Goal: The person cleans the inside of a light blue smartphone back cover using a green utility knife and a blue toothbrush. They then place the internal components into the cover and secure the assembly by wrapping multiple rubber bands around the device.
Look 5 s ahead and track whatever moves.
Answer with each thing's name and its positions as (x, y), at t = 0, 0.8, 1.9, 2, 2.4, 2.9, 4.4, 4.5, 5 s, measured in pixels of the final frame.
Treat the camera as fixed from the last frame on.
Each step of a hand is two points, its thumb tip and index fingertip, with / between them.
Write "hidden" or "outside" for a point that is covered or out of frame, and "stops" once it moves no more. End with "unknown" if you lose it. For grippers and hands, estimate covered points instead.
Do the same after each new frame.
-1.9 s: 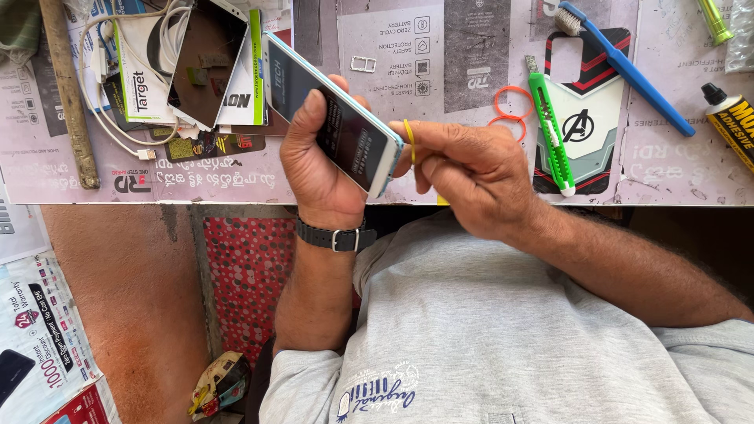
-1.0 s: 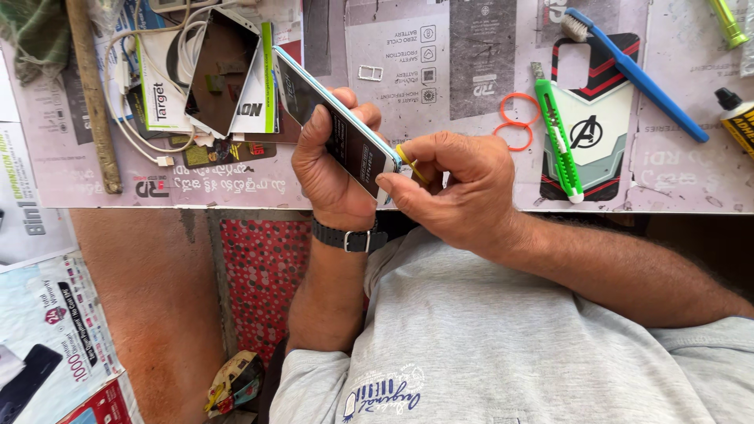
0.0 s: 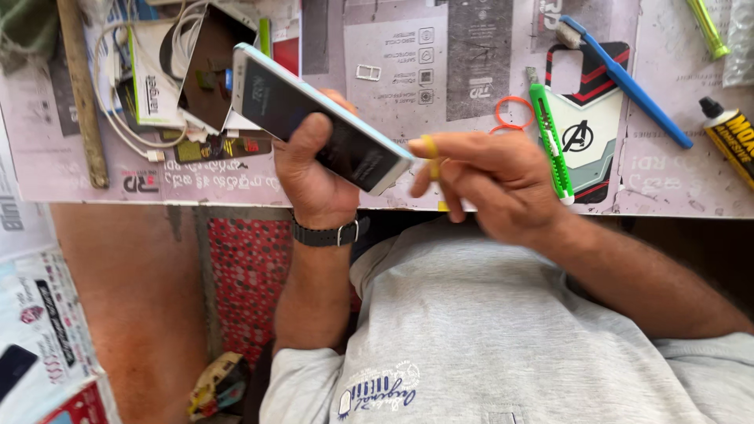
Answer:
light blue smartphone: (322, 119) (387, 157) (390, 157) (393, 155) (392, 157) (396, 157) (414, 132) (398, 134) (341, 89)
yellow rubber band: (432, 157) (410, 136) (423, 151) (423, 149) (424, 151) (426, 151) (429, 133) (418, 126) (364, 83)
left hand: (321, 123)/(318, 103) (421, 155)/(405, 137) (384, 166)/(355, 142) (386, 170)/(362, 137) (399, 171)/(382, 142) (404, 171)/(384, 142) (427, 138)/(414, 99) (401, 121)/(374, 78) (294, 34)/outside
right hand: (453, 169)/(423, 155) (404, 164)/(406, 135) (416, 168)/(420, 150) (416, 163)/(422, 150) (414, 166)/(424, 152) (418, 165)/(428, 152) (438, 154)/(432, 134) (442, 158)/(442, 137) (453, 193)/(483, 181)

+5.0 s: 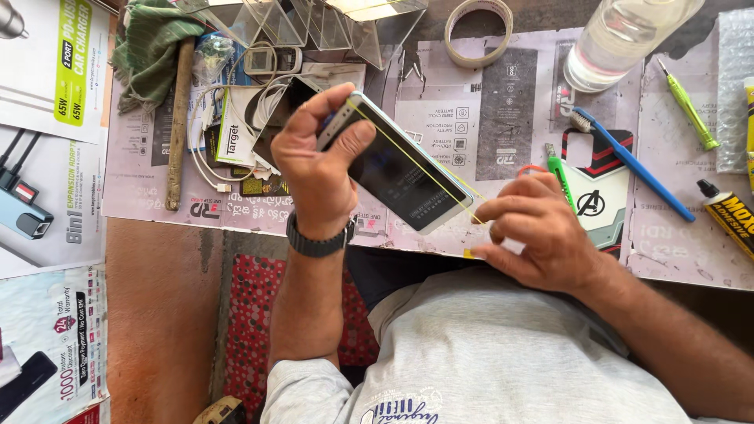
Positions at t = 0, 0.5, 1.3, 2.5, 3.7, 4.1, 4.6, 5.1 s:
light blue smartphone: (397, 164) (391, 159) (380, 147) (398, 142) (482, 262) (464, 281) (470, 295) (441, 230)
yellow rubber band: (415, 161) (430, 192) (437, 196) (492, 219) (512, 241) (490, 256) (492, 276) (452, 218)
left hand: (372, 125)/(346, 91) (364, 115)/(345, 83) (348, 101)/(336, 76) (352, 114)/(328, 79) (492, 391)/(501, 332) (485, 244)/(481, 217) (489, 258)/(498, 230) (428, 179)/(415, 163)
right hand: (474, 252)/(500, 246) (491, 304)/(523, 288) (544, 346)/(558, 339) (639, 259)/(539, 199) (523, 245)/(525, 159) (495, 266)/(493, 184) (490, 282)/(475, 216) (486, 292)/(466, 232)

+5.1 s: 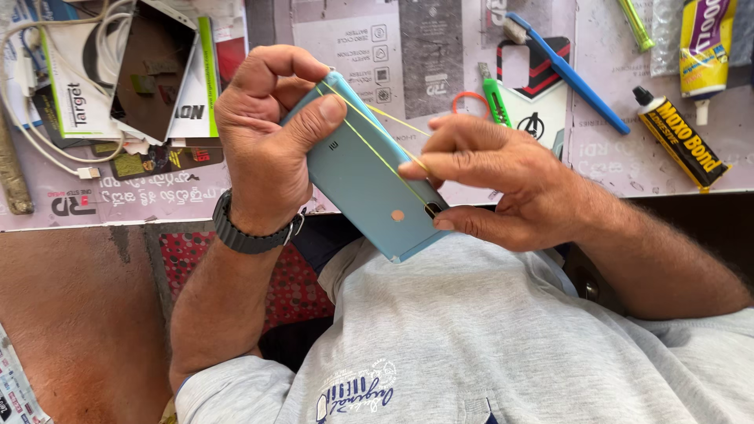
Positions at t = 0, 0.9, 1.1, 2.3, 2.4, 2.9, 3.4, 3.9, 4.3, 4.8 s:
light blue smartphone: (368, 168) (336, 132) (335, 129) (342, 119) (345, 112) (339, 102) (359, 126) (402, 164) (408, 121) (392, 155)
yellow rubber band: (379, 151) (355, 119) (354, 117) (353, 104) (354, 97) (350, 82) (366, 113) (430, 145) (438, 130) (422, 162)
left hand: (340, 101)/(317, 79) (273, 66)/(246, 43) (266, 66)/(238, 40) (249, 47)/(223, 30) (248, 43)/(223, 30) (228, 25)/(202, 11) (271, 34)/(252, 11) (372, 111)/(394, 111) (342, 131)/(390, 130) (398, 159)/(404, 131)
right hand: (433, 233)/(399, 167) (438, 200)/(470, 170) (435, 202)/(490, 168) (453, 171)/(529, 164) (451, 173)/(532, 162) (464, 173)/(527, 163) (481, 141)/(510, 107) (430, 148)/(425, 124) (441, 112)/(423, 94) (419, 139)/(408, 117)

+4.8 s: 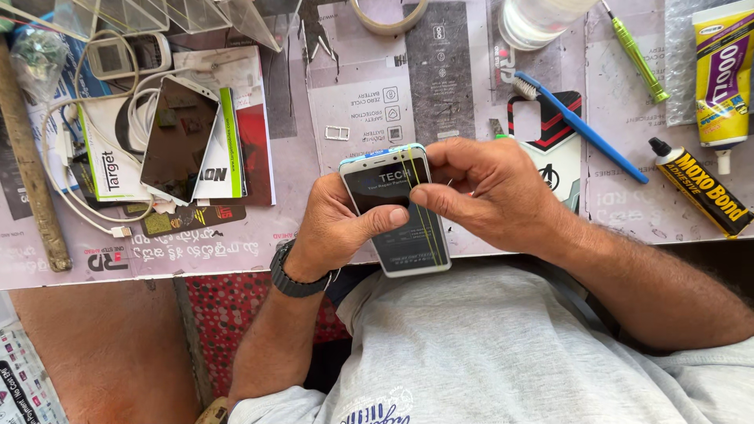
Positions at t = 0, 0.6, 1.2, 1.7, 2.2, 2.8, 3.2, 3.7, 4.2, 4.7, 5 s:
light blue smartphone: (396, 211) (392, 231) (395, 228) (395, 228) (395, 228) (389, 224) (382, 232) (374, 232) (379, 221) (382, 166) (374, 148)
yellow rubber band: (425, 218) (411, 243) (413, 241) (413, 241) (414, 243) (408, 236) (400, 243) (387, 245) (398, 222) (407, 159) (396, 137)
left hand: (401, 216)/(408, 186) (394, 229)/(411, 206) (399, 226)/(416, 206) (399, 226)/(416, 204) (400, 226)/(417, 206) (389, 215)/(408, 191) (377, 223)/(410, 195) (368, 218)/(395, 188) (372, 199)/(400, 167) (366, 122)/(388, 126) (352, 109)/(373, 107)
right hand: (422, 197)/(411, 173) (452, 206)/(430, 178) (453, 211)/(442, 192) (454, 210)/(446, 192) (453, 212)/(450, 196) (443, 201)/(427, 162) (433, 207)/(420, 171) (426, 210)/(415, 174) (423, 193)/(417, 154) (429, 167)/(413, 139) (429, 226)/(425, 180)

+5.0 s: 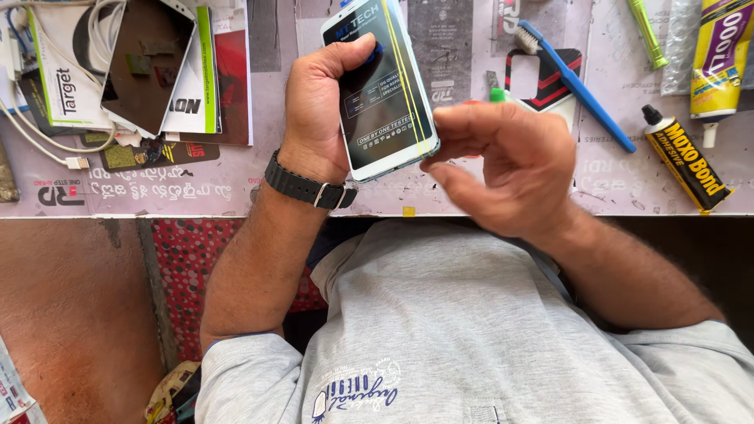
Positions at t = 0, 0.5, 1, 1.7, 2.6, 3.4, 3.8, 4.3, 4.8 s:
light blue smartphone: (381, 87) (358, 81) (360, 84) (324, 95) (279, 115) (289, 115) (296, 113) stops
yellow rubber band: (405, 77) (387, 63) (387, 65) (348, 78) (313, 100) (320, 99) (321, 97) stops
left hand: (362, 39)/(384, 40) (333, 40)/(348, 17) (336, 42)/(351, 35) (300, 70)/(287, 36) (271, 102)/(259, 89) (292, 110)/(276, 92) (285, 102)/(275, 91) (282, 103)/(270, 86) (278, 100)/(269, 84)
right hand: (439, 162)/(442, 107) (433, 156)/(451, 121) (431, 164)/(446, 123) (427, 170)/(426, 144) (400, 173)/(392, 158) (402, 162)/(395, 155) (401, 177)/(402, 147) (400, 170)/(404, 146) (403, 168)/(408, 149)

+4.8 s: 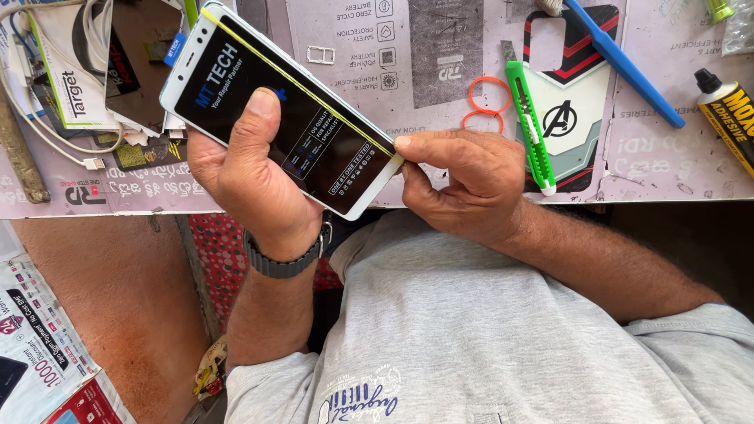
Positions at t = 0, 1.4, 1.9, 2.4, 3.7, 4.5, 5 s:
light blue smartphone: (282, 110) (284, 120) (281, 117) (283, 120) (290, 111) (298, 111) (401, 111)
yellow rubber band: (303, 86) (294, 96) (293, 94) (296, 96) (302, 85) (314, 86) (398, 93)
left hand: (259, 100)/(247, 82) (251, 113)/(234, 87) (260, 118)/(244, 94) (262, 121)/(250, 100) (257, 100)/(254, 84) (261, 87)/(256, 59) (380, 156)/outside
right hand: (407, 161)/(409, 142) (416, 158)/(414, 138) (423, 149)/(409, 141) (422, 147)/(408, 141) (423, 157)/(408, 139) (408, 172)/(400, 131) (470, 132)/(468, 95)

